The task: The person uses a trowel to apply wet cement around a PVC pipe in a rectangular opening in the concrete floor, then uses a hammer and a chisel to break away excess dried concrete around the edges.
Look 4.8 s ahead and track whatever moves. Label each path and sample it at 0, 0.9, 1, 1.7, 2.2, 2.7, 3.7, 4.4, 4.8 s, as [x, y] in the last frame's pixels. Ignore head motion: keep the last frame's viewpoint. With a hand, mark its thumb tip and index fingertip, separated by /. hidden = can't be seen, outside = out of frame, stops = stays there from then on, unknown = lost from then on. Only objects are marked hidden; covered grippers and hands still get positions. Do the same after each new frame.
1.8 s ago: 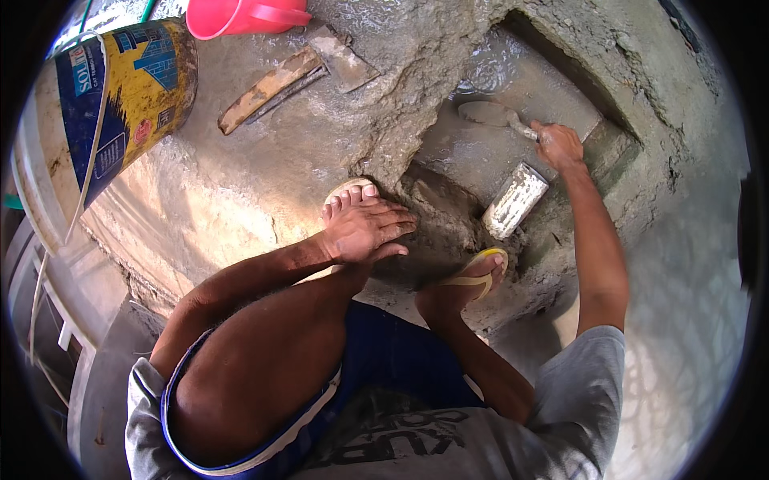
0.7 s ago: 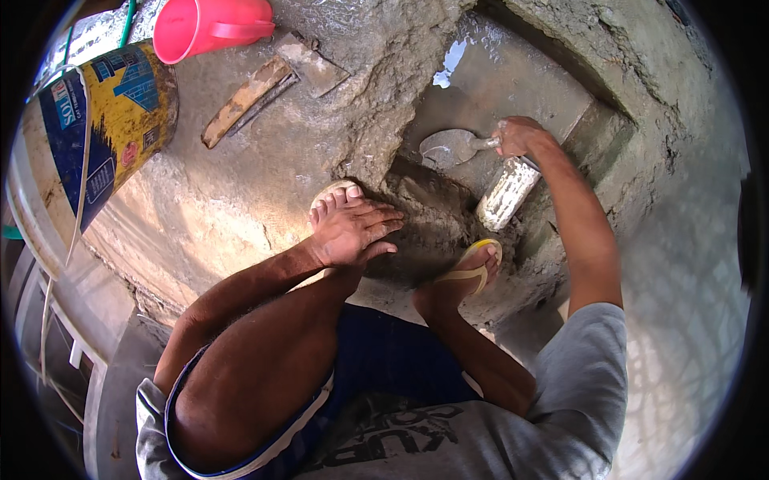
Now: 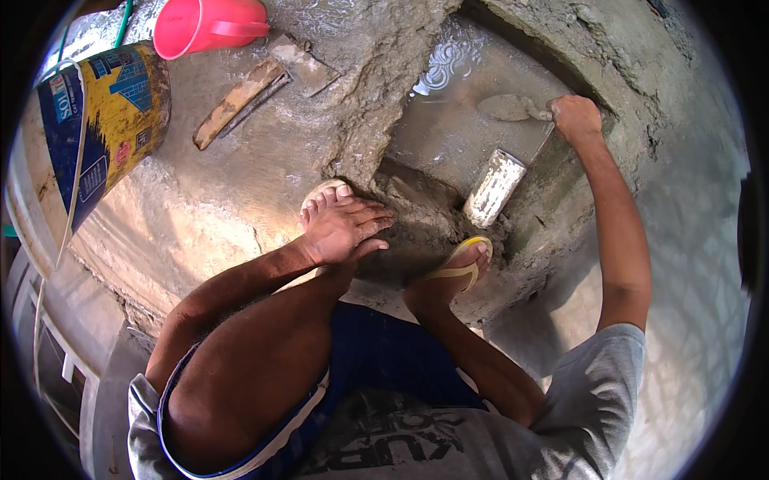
metal trowel with dark handle: [524, 109] [456, 148] [449, 147] [627, 124] [427, 166] [455, 135] [452, 164] [503, 127] [464, 90]
left hand: [382, 248]/[387, 221] [380, 252]/[385, 225] [381, 250]/[387, 224] [379, 250]/[386, 223] [372, 241]/[382, 218] [368, 251]/[376, 226] stops
right hand: [563, 113]/[558, 110] [488, 143]/[485, 139] [478, 133]/[472, 128] [595, 148]/[597, 142] [428, 159]/[413, 156] [445, 129]/[434, 128] [457, 141]/[451, 137] [483, 111]/[476, 113] [458, 89]/[455, 86]

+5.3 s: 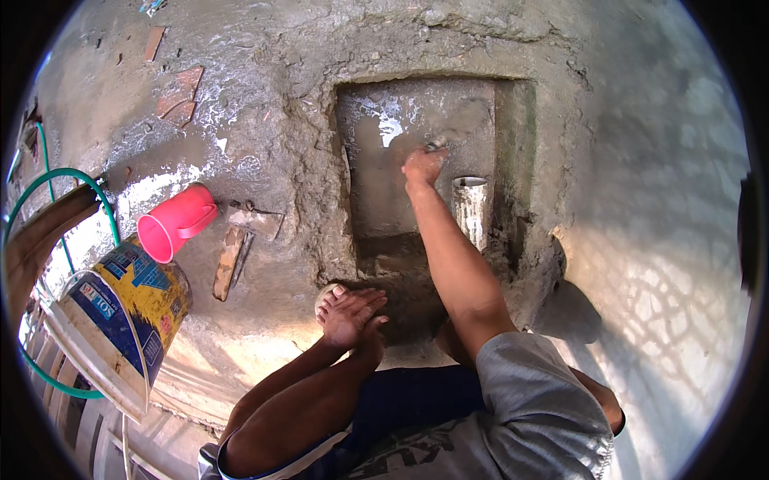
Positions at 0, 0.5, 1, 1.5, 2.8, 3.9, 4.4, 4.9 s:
metal trowel with dark handle: [447, 134] [446, 124] [379, 142] [423, 133] [368, 142] [433, 148] [379, 141] [378, 150]
right hand: [404, 143]/[409, 143] [422, 141]/[429, 143] [365, 176]/[376, 173] [388, 145]/[392, 147] [368, 174]/[368, 165] [434, 185]/[438, 179] [377, 178]/[386, 168] [392, 192]/[390, 181]

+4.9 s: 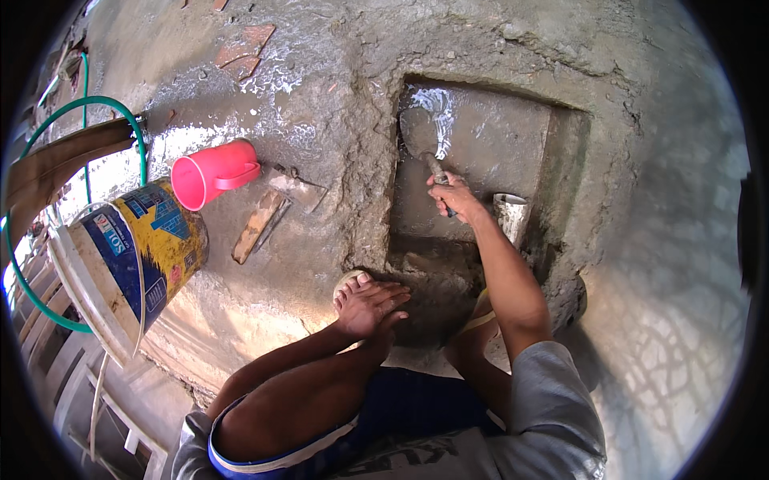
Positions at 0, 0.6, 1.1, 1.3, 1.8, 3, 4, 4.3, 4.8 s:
metal trowel with dark handle: [425, 150] [455, 161] [411, 158] [413, 158] [481, 141] [429, 213] [517, 135] [466, 157] [420, 158]
right hand: [431, 194]/[431, 183] [460, 200]/[465, 194] [400, 196]/[405, 190] [408, 190]/[409, 182] [517, 189]/[514, 177] [461, 221]/[456, 214] [529, 187]/[530, 177] [468, 195]/[475, 194] [416, 195]/[423, 194]

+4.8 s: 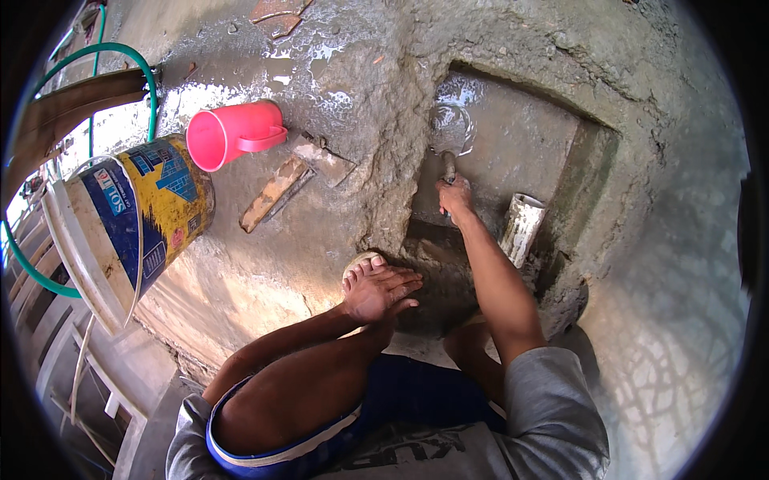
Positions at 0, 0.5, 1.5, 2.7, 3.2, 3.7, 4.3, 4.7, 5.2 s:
metal trowel with dark handle: [449, 146] [446, 121] [469, 169] outside stops
pink plastic mug: [234, 133] [234, 133] [234, 133] [473, 135] [485, 104] [520, 225] [634, 11] [641, 9] [641, 9]
left hand: [413, 306]/[418, 284] [412, 307]/[417, 286] [415, 301]/[420, 280] [325, 231]/[268, 156] [285, 203]/[265, 180] [287, 196]/[268, 176] [288, 198]/[270, 171] [286, 200]/[267, 177] [298, 201]/[293, 188]
right hand: [437, 182]/[443, 182] [436, 147]/[439, 145] [467, 205]/[473, 205] [482, 169]/[484, 169] [476, 128]/[485, 128] [553, 205]/[548, 210] [660, 32]/[648, 31] outside [324, 144]/[334, 133]

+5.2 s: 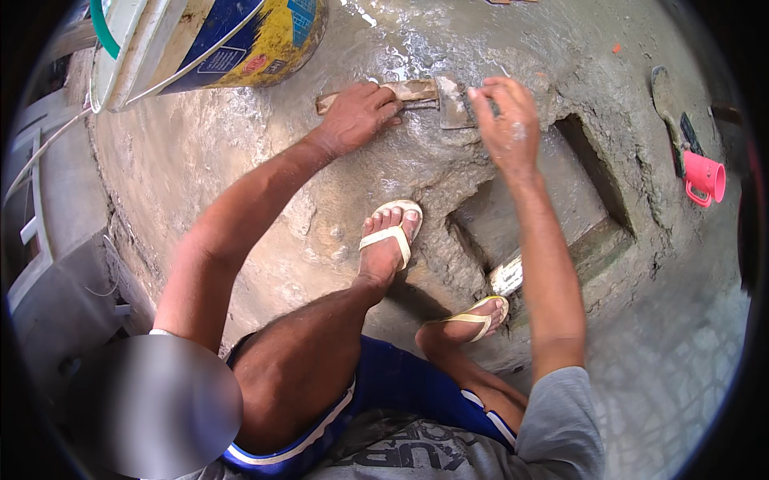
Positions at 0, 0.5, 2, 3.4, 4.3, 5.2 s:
hammer with wooden handle: [406, 92] [379, 96] [454, 178] [677, 70] [580, 139] [558, 186]
thin steel chisel: [411, 106] hidden [425, 194] [421, 180] [404, 159] [424, 221]
left hand: [394, 120]/[400, 106] [390, 128]/[393, 118] [459, 218]/[449, 169] [441, 196]/[440, 175] [405, 143]/[408, 125] [429, 225]/[436, 214]
right hand: [477, 94]/[488, 93] [399, 92]/[396, 92] [460, 171]/[465, 148] [629, 17]/[638, 13] [561, 119]/[561, 124] [549, 179]/[550, 177]

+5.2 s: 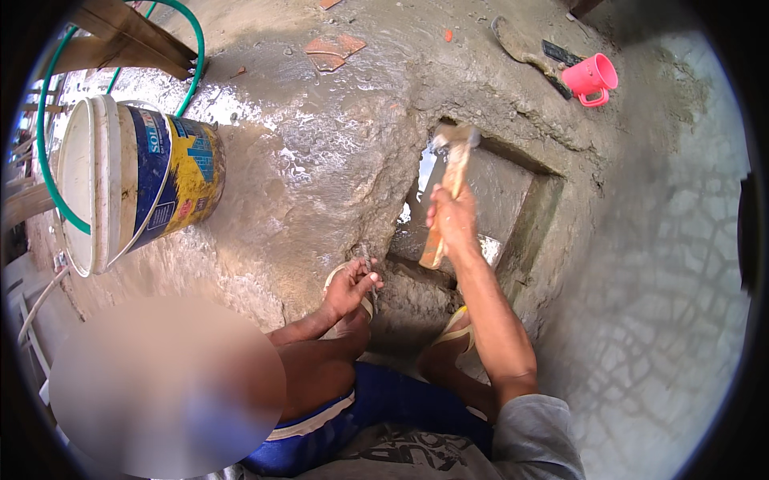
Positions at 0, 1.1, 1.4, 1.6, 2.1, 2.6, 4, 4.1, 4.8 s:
hammer with wooden handle: [451, 186] [424, 129] [655, 91] [410, 133] [410, 131] [471, 111] [518, 130] [683, 176] [678, 207]
thin steel chisel: [364, 274] [390, 273] [386, 274] [394, 273] [398, 272] [397, 270] [372, 25] [334, 22] [384, 18]
left hand: [373, 275]/[375, 263] [390, 285]/[382, 269] [391, 287]/[383, 272] [397, 286]/[389, 269] [399, 286]/[391, 269] [399, 285]/[390, 269] [376, 18]/[370, 18] [343, 14]/[335, 16] [394, 19]/[386, 20]
right hand: [439, 186]/[442, 183] [436, 116]/[441, 114] [550, 46]/[566, 52] [399, 136]/[402, 130] [420, 124]/[440, 117] [445, 113]/[461, 108] [472, 137]/[475, 137] [606, 128]/[609, 130] [555, 115]/[571, 113]

